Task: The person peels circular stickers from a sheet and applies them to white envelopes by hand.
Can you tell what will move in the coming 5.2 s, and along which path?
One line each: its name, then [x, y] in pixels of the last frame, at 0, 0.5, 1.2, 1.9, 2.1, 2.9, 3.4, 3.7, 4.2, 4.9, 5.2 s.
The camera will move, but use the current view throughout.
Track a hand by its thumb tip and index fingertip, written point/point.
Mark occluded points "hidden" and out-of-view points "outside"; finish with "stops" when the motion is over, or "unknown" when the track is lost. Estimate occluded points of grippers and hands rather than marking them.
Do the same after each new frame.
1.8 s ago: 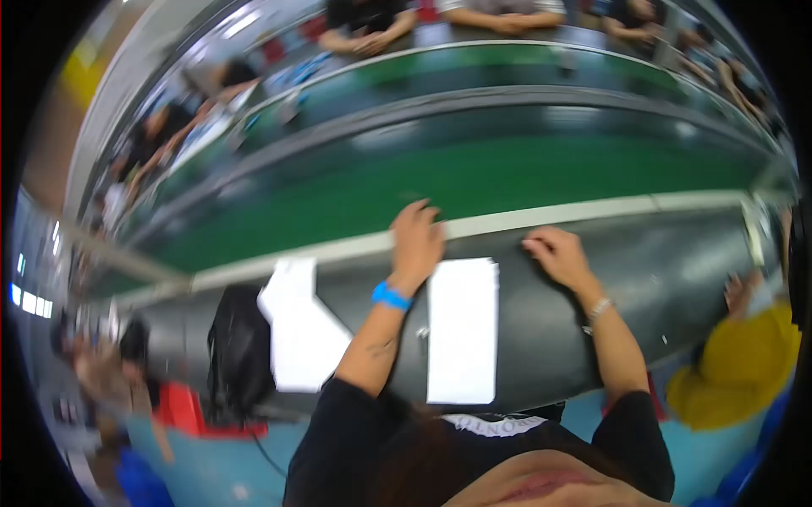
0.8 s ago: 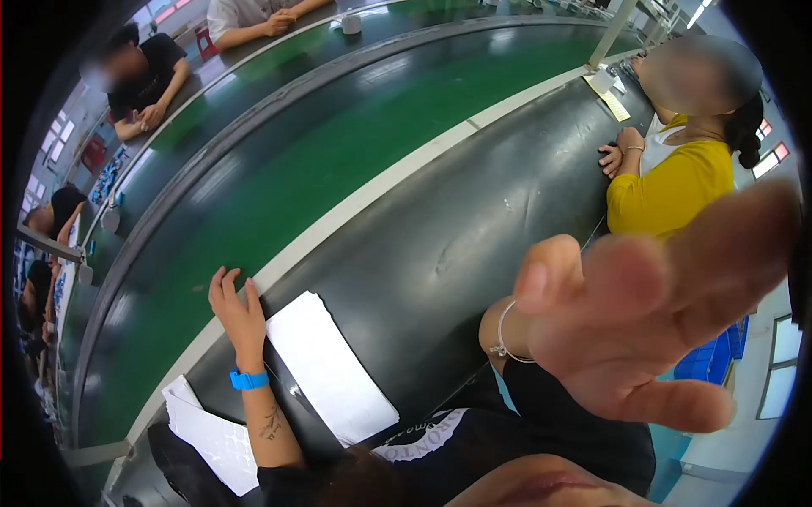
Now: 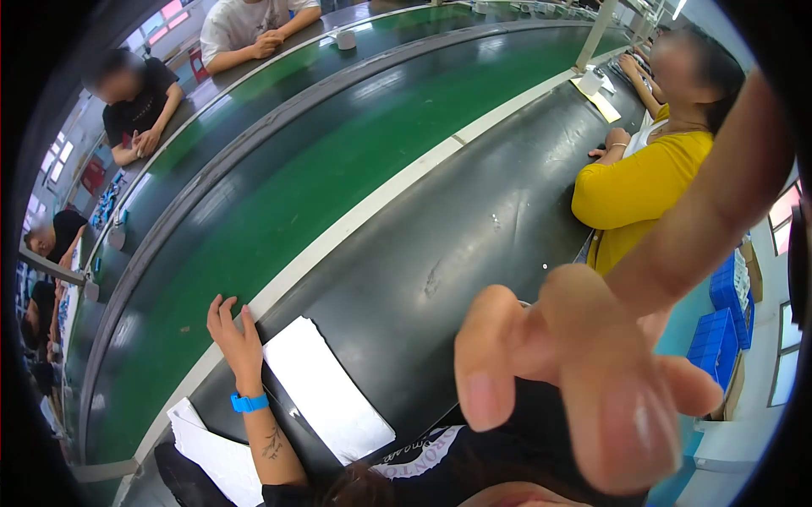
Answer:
right hand: [698, 372]/[739, 306] [659, 306]/[671, 268] [634, 470]/[599, 482] [557, 505]/[544, 495] outside/[538, 501] outside outside unknown

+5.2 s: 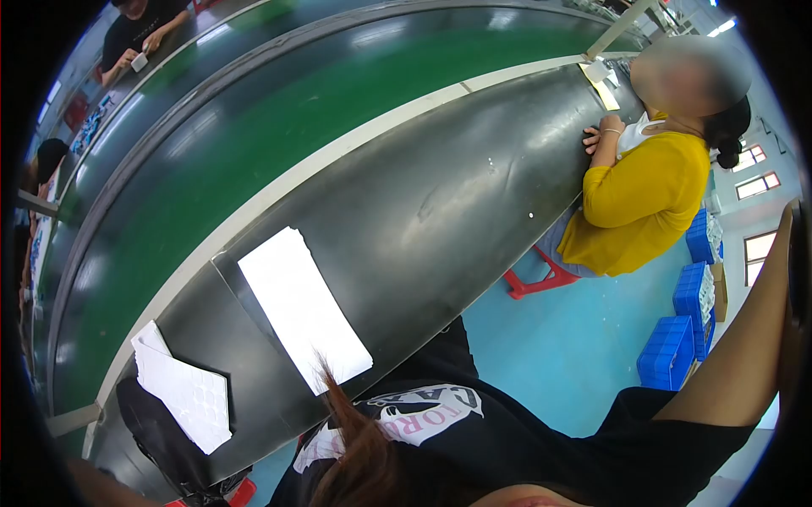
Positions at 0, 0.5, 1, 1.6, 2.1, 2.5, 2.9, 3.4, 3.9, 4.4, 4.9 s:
right hand: [673, 493]/outside outside outside outside outside outside outside unknown

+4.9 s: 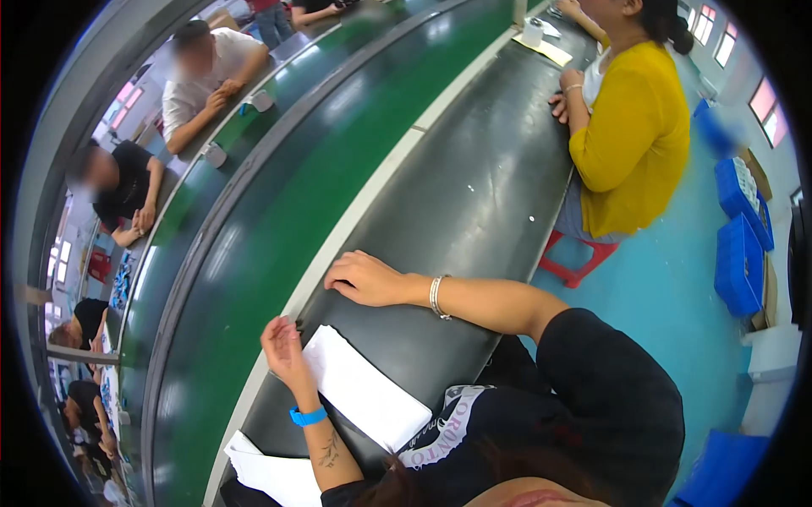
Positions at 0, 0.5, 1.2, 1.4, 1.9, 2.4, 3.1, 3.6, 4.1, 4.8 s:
left hand: [291, 330]/[277, 317] [269, 336]/[264, 328] [281, 335]/[278, 328] stops
right hand: [336, 286]/[333, 289] [339, 284]/[334, 285] [335, 291]/[338, 286] [336, 296]/[339, 291] [335, 298]/[337, 291] [338, 295]/[330, 278] stops

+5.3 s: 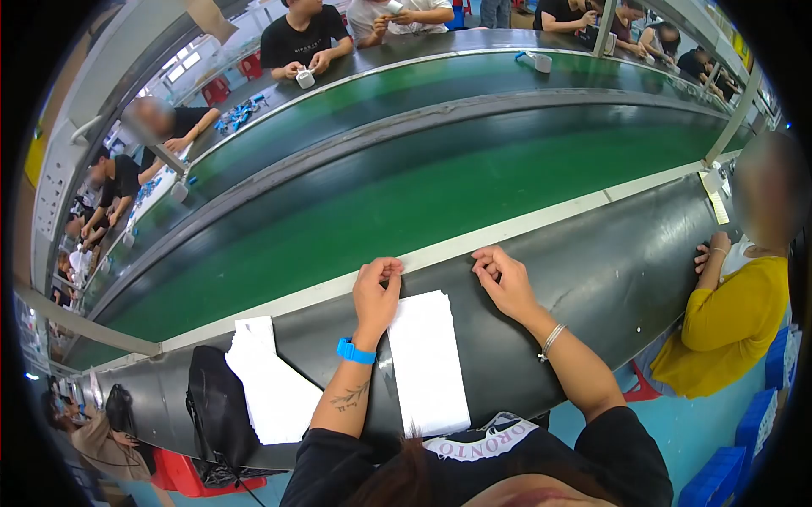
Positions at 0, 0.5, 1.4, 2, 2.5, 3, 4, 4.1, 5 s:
right hand: [481, 269]/[478, 255] [479, 270]/[477, 257] [479, 272]/[475, 266] [479, 271]/[474, 266] [512, 484]/[507, 482] outside outside/[497, 491] outside/[497, 490] [494, 506]/[479, 488]

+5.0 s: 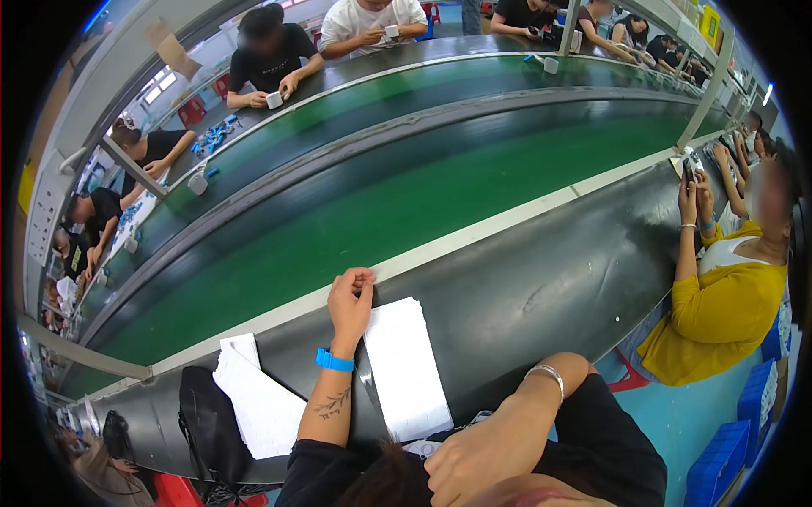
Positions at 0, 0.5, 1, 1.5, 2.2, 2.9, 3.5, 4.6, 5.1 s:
right hand: [478, 503]/[461, 486] outside/[461, 489] outside/[480, 493] outside/[484, 494] [496, 504]/[494, 483] outside/[492, 486] [491, 495]/[496, 473] outside/[475, 491] outside/[441, 502]

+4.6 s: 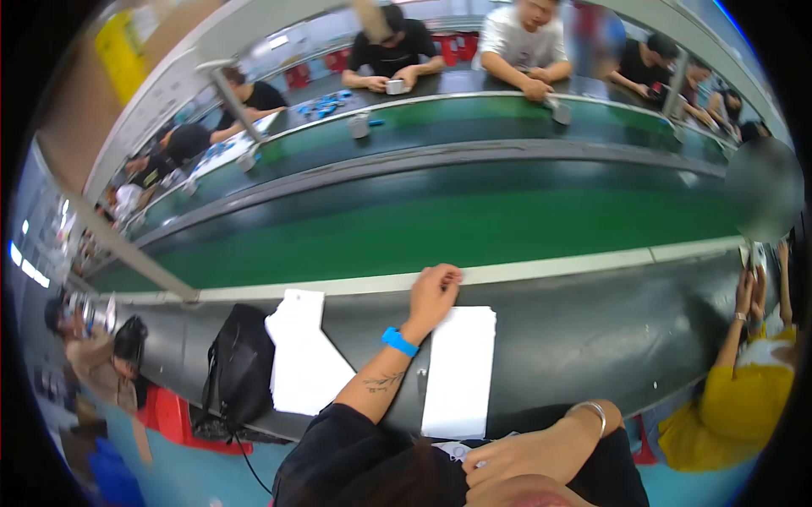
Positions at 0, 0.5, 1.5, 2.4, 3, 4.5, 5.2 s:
right hand: outside/[499, 495] outside/[463, 498] outside unknown

